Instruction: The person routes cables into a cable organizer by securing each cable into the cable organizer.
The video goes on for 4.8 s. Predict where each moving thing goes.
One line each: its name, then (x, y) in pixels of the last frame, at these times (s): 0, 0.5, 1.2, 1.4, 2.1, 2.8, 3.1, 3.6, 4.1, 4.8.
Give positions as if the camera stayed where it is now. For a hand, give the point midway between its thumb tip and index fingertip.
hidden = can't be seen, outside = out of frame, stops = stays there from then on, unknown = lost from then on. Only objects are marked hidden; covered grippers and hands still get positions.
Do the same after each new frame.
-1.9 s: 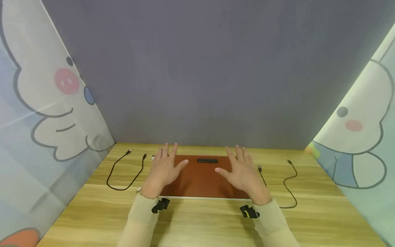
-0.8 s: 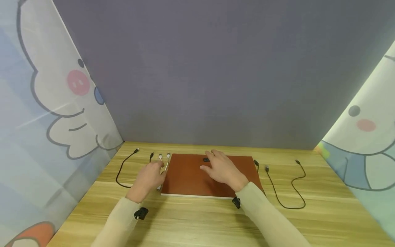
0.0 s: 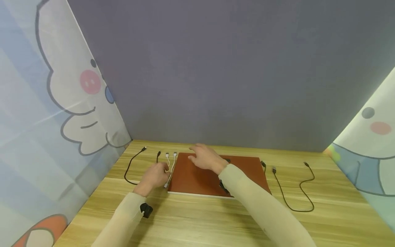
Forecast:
short white USB cable: (173, 167) (173, 167) (173, 167) (172, 169) (172, 173) (171, 172) (177, 168) (190, 169) (203, 167) (218, 165)
left hand: (166, 175) (165, 178) (168, 182) (168, 181) (163, 190) (159, 192) (165, 190) (177, 189) (191, 188) (210, 188)
right hand: (187, 154) (180, 155) (170, 158) (171, 160) (173, 165) (178, 160) (184, 157) (196, 155) (207, 152) (217, 150)

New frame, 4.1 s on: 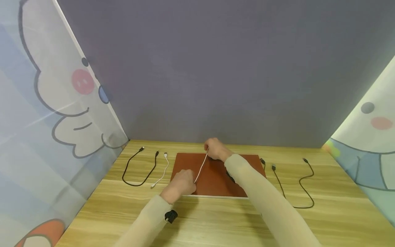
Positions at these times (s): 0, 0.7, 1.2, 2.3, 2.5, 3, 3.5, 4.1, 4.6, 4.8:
short white USB cable: (201, 168) (217, 166) (220, 171) (220, 169) (220, 168) (220, 169) (221, 169) (221, 170) stops
left hand: (189, 189) (209, 189) (216, 193) (221, 192) (221, 192) (223, 192) (221, 193) (218, 194) (206, 182) (199, 177)
right hand: (206, 152) (217, 149) (218, 153) (218, 157) (218, 157) (218, 155) (217, 155) (217, 155) stops

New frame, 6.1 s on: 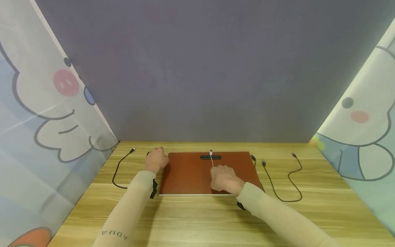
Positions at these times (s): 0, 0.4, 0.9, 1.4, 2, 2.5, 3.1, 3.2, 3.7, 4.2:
short white USB cable: hidden hidden hidden hidden (156, 169) (161, 170) (169, 174) (171, 173) (180, 172) (190, 171)
left hand: (161, 157) (160, 155) (160, 159) (160, 163) (159, 157) (165, 157) (175, 154) (177, 154) (186, 151) (193, 148)
right hand: (217, 186) (218, 190) (218, 190) (218, 191) (219, 190) (220, 192) (215, 191) (212, 190) (201, 185) (190, 183)

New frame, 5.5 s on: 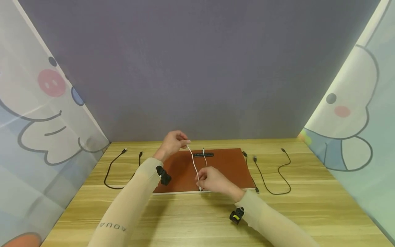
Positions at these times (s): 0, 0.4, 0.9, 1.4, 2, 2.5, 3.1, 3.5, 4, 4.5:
left hand: (188, 142) (191, 141) (195, 143) (199, 146) (199, 148) (200, 150) (200, 151) (195, 146) (185, 145) (172, 140)
right hand: (196, 187) (200, 186) (206, 188) (205, 189) (202, 192) stops

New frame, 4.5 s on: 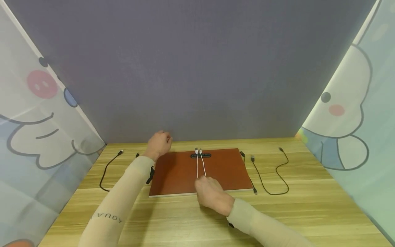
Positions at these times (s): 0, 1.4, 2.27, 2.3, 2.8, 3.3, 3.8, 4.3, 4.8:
black USB cable: (107, 190) (102, 190) (106, 186) (107, 186) (116, 173) (148, 176) (147, 189) (157, 190) (169, 188)
left hand: (168, 141) (136, 158) (149, 156) (149, 156) (155, 152) (162, 150) (168, 147) (176, 143) (184, 140)
right hand: (201, 196) (200, 195) (202, 196) (202, 196) (202, 195) (202, 193) (200, 184) (192, 182) (181, 181)

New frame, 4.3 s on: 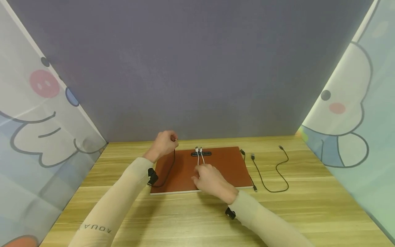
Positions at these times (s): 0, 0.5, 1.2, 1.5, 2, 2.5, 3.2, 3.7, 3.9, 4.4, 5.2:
black USB cable: (158, 187) (169, 185) (174, 181) (176, 183) (183, 188) (183, 189) stops
left hand: (176, 142) (184, 138) (190, 134) (189, 134) (189, 137) (192, 142) (193, 147) stops
right hand: (192, 180) (181, 179) (181, 173) (185, 172) (192, 177) (195, 185) (194, 188) stops

